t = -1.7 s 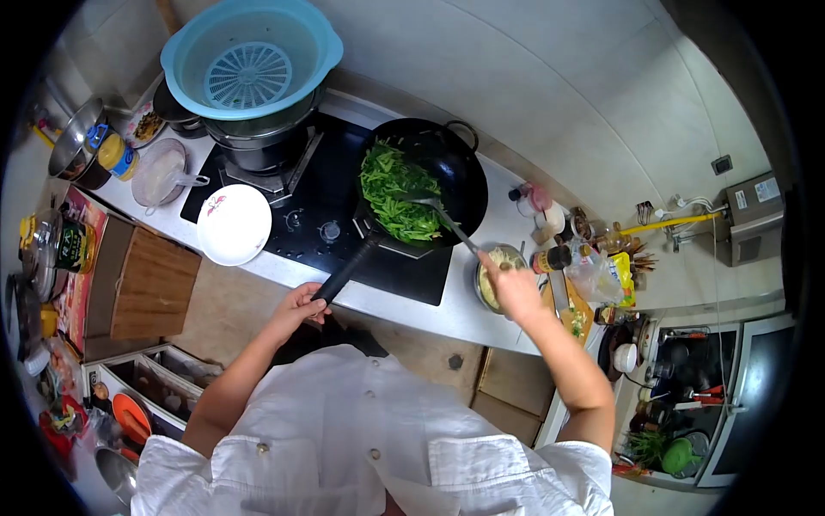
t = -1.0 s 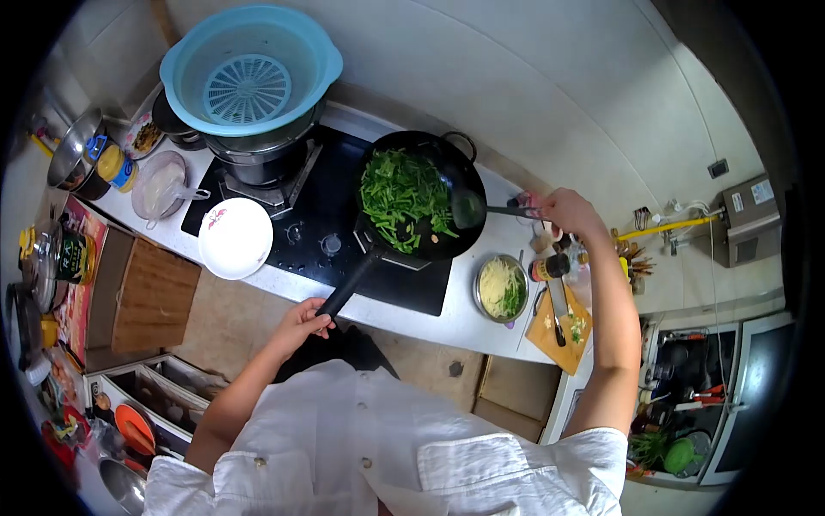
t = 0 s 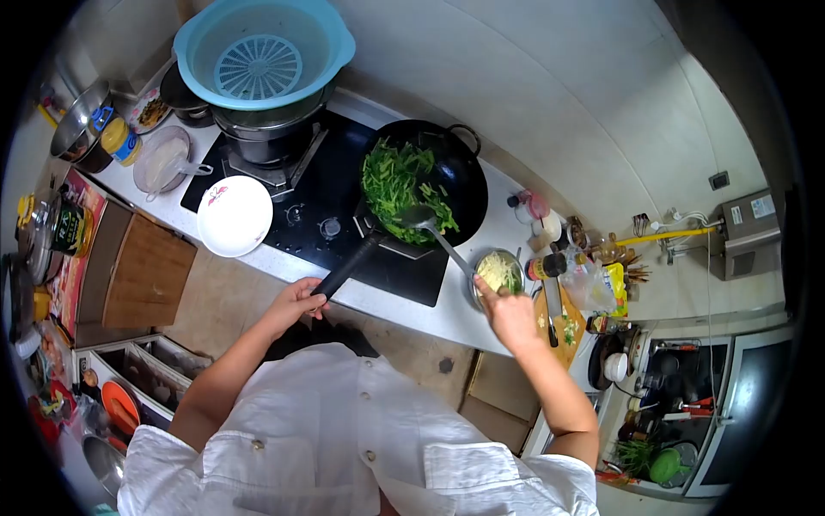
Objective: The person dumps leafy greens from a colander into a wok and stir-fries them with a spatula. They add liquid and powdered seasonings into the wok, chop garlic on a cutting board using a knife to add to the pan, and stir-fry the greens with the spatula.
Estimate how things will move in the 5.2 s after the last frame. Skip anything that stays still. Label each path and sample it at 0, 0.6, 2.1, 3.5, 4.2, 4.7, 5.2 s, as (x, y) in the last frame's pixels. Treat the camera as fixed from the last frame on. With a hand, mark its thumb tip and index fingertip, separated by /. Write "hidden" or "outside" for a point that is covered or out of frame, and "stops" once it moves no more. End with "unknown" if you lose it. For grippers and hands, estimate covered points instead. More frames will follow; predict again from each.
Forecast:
metal spatula: (447, 246) (470, 204) (468, 221) (489, 191) (489, 151) (462, 222) (469, 214)
left hand: (323, 297)/(325, 286) (322, 297)/(326, 286) (323, 298)/(328, 290) (227, 331)/(228, 330) (244, 358)/(244, 356) (253, 338)/(255, 337) (233, 330)/(234, 329)
right hand: (487, 297)/(482, 277) (495, 235)/(495, 226) (483, 251)/(483, 249) (530, 195)/(536, 208) (524, 150)/(528, 153) (507, 259)/(498, 242) (491, 239)/(488, 229)

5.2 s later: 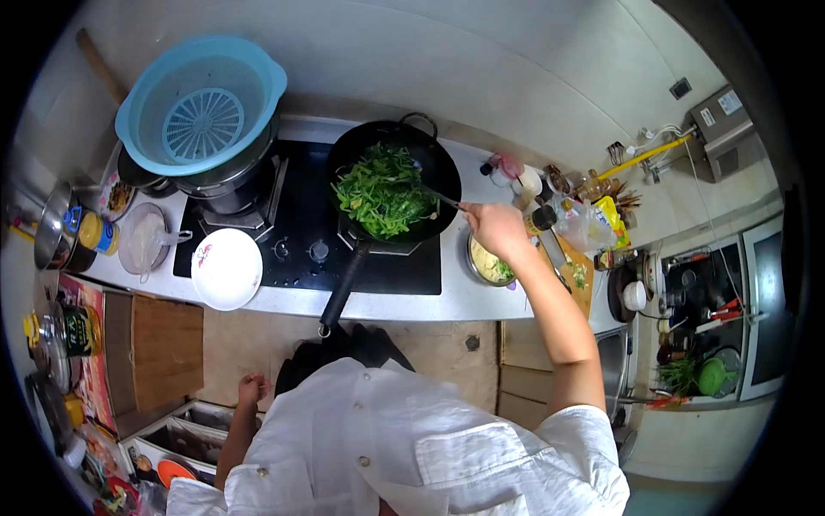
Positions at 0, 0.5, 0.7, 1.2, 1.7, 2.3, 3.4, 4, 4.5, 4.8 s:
metal spatula: (443, 199) (445, 232) (418, 231) (370, 231) stops
dark sauce bottle with gold cap: (541, 219) (541, 219) (541, 219) (541, 219) (544, 214) (595, 275) (540, 285) (503, 217) (485, 200) (484, 193)
left hand: (260, 375)/(261, 374) (250, 373)/(252, 375) (250, 365)/(249, 370) (299, 357)/(298, 360) (446, 327)/(438, 323) (610, 271)/(611, 252) (580, 251)/(561, 261) (428, 273)/(427, 257) (346, 352)/(359, 341) (350, 350)/(363, 339)
right hand: (470, 217)/(464, 208) (459, 269)/(459, 254) (438, 275)/(441, 259) (494, 252)/(501, 237) (538, 214)/(553, 206) (582, 291)/(572, 267) (530, 308)/(520, 268) (503, 239)/(503, 210) (497, 219)/(497, 189) (496, 211)/(496, 179)

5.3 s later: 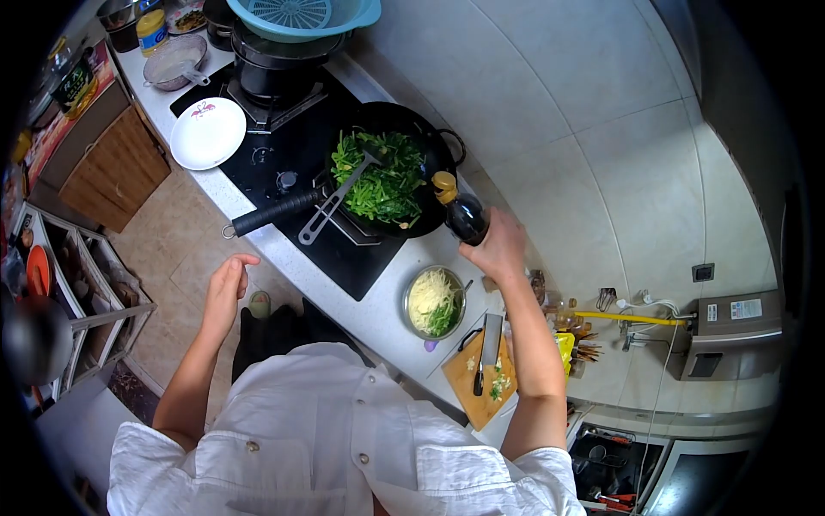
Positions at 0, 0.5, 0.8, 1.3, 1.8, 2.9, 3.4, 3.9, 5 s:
dark sauce bottle with gold cap: (467, 219) (479, 207) (503, 219) (564, 287) (531, 309) (523, 297) stops
pink-lidded seasoning jar: (501, 246) (501, 246) (501, 246) (501, 246) (501, 246) (510, 250) (513, 251) (522, 254) (533, 259)
small seasoning spoon: (505, 261) (505, 261) (505, 261) (505, 261) (505, 261) (505, 261) (506, 262) (515, 253) (521, 273)
left hand: (235, 258)/(257, 264) (236, 258)/(258, 264) (238, 258)/(259, 265) (339, 278)/(347, 288) (405, 320)/(398, 326) (507, 259)/(518, 251) (509, 256)/(521, 248) (521, 245)/(525, 238) (512, 244)/(516, 237)
right hand: (467, 246)/(487, 214) (476, 230)/(498, 202) (489, 222)/(508, 207) (558, 284)/(568, 273) (528, 302)/(539, 306) (512, 301)/(526, 306) (502, 260)/(509, 261) (513, 260)/(514, 256) (522, 290)/(521, 284)

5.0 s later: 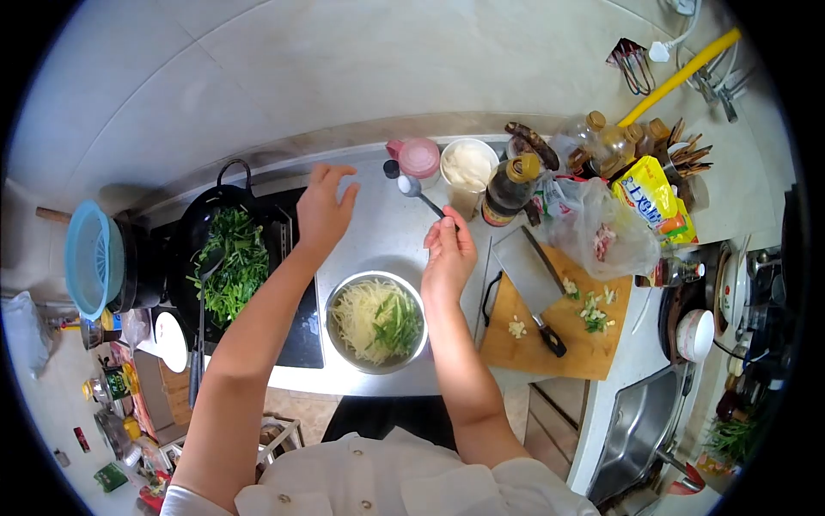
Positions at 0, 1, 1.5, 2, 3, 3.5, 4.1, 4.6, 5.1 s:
small seasoning spoon: (423, 197) (424, 168) (442, 184) (246, 256) (226, 227) (465, 192) (439, 185) (421, 180) (421, 180)
cleaver with black handle: (530, 279) (530, 279) (530, 279) (530, 279) (530, 279) (530, 279) (530, 279) (536, 291) (530, 363)
left hand: (360, 185)/(354, 171) (398, 153)/(383, 141) (396, 159)/(388, 148) (299, 384)/(293, 379) (304, 384)/(299, 382) (427, 177)/(422, 155) (445, 196)/(442, 182) (505, 362)/(515, 325) (519, 358)/(519, 310)
right hand: (447, 219)/(443, 209) (433, 175)/(430, 170) (461, 202)/(458, 194) (261, 265)/(255, 257) (241, 226)/(238, 221) (473, 209)/(472, 200) (507, 287)/(518, 265) (561, 354)/(571, 354) (530, 398)/(519, 409)

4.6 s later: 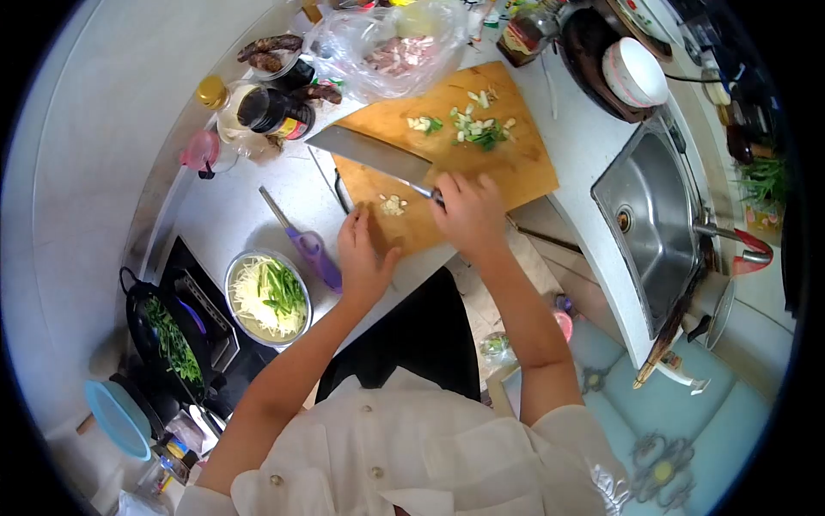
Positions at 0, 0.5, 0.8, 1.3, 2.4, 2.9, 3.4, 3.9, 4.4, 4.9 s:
metal spatula: (191, 389) (191, 389) (191, 389) (191, 389) (191, 389) (191, 389) (184, 365) (190, 386) (162, 385) (175, 415)
cleaver with black handle: (378, 157) (451, 227) (422, 226) (292, 258) (376, 188) (385, 196) stops
small pile of chopped garlic: (393, 205) (393, 205) (391, 206) (270, 245) (171, 332) (171, 332) (171, 332) hidden hidden hidden
left hand: (394, 250)/(366, 210) (410, 235)/(369, 190) (415, 233)/(374, 190) (302, 274)/(229, 250) (167, 372)/(153, 370) (191, 437)/(190, 438) (240, 470)/(208, 451) (232, 461)/(210, 457) (238, 460)/(218, 456) (246, 457)/(227, 452)
right hand: (437, 202)/(446, 195) (465, 266)/(464, 284) (438, 265)/(437, 278) (331, 303)/(340, 315) (404, 260)/(377, 228) (290, 335)/(266, 328) (199, 411)/(179, 385) (213, 427)/(194, 406) (167, 422)/(165, 407) (184, 452)/(177, 436)

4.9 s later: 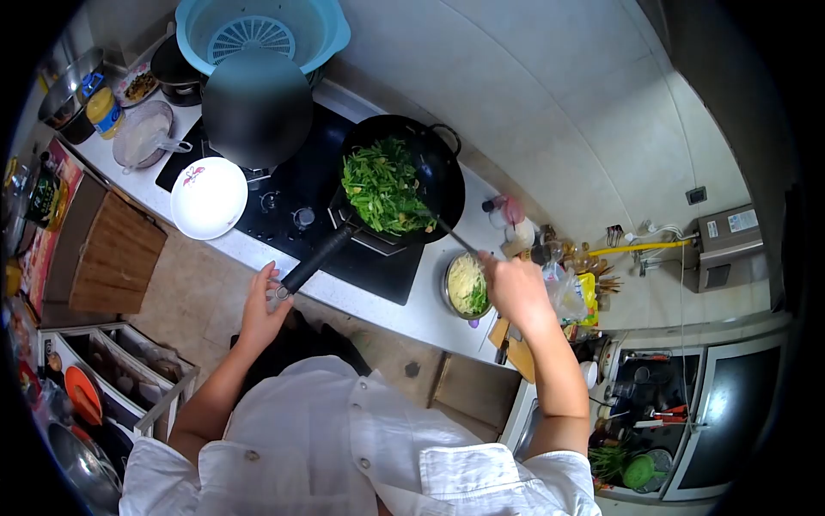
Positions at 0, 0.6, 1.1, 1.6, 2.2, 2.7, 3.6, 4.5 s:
metal spatula: (450, 232) (430, 225) (470, 195) (452, 173) (425, 194) (440, 203) (478, 195) (454, 185)
left hand: (288, 301)/(274, 265) (284, 308)/(270, 270) (275, 313)/(259, 279) (256, 324)/(238, 294) (276, 289)/(271, 272) (303, 275)/(299, 257) (297, 291)/(297, 278) (295, 291)/(296, 278)
right hand: (483, 267)/(480, 253) (461, 258)/(454, 241) (499, 210)/(499, 215) (493, 181)/(498, 187) (467, 229)/(462, 214) (482, 228)/(480, 219) (521, 194)/(527, 198) (481, 215)/(483, 219)

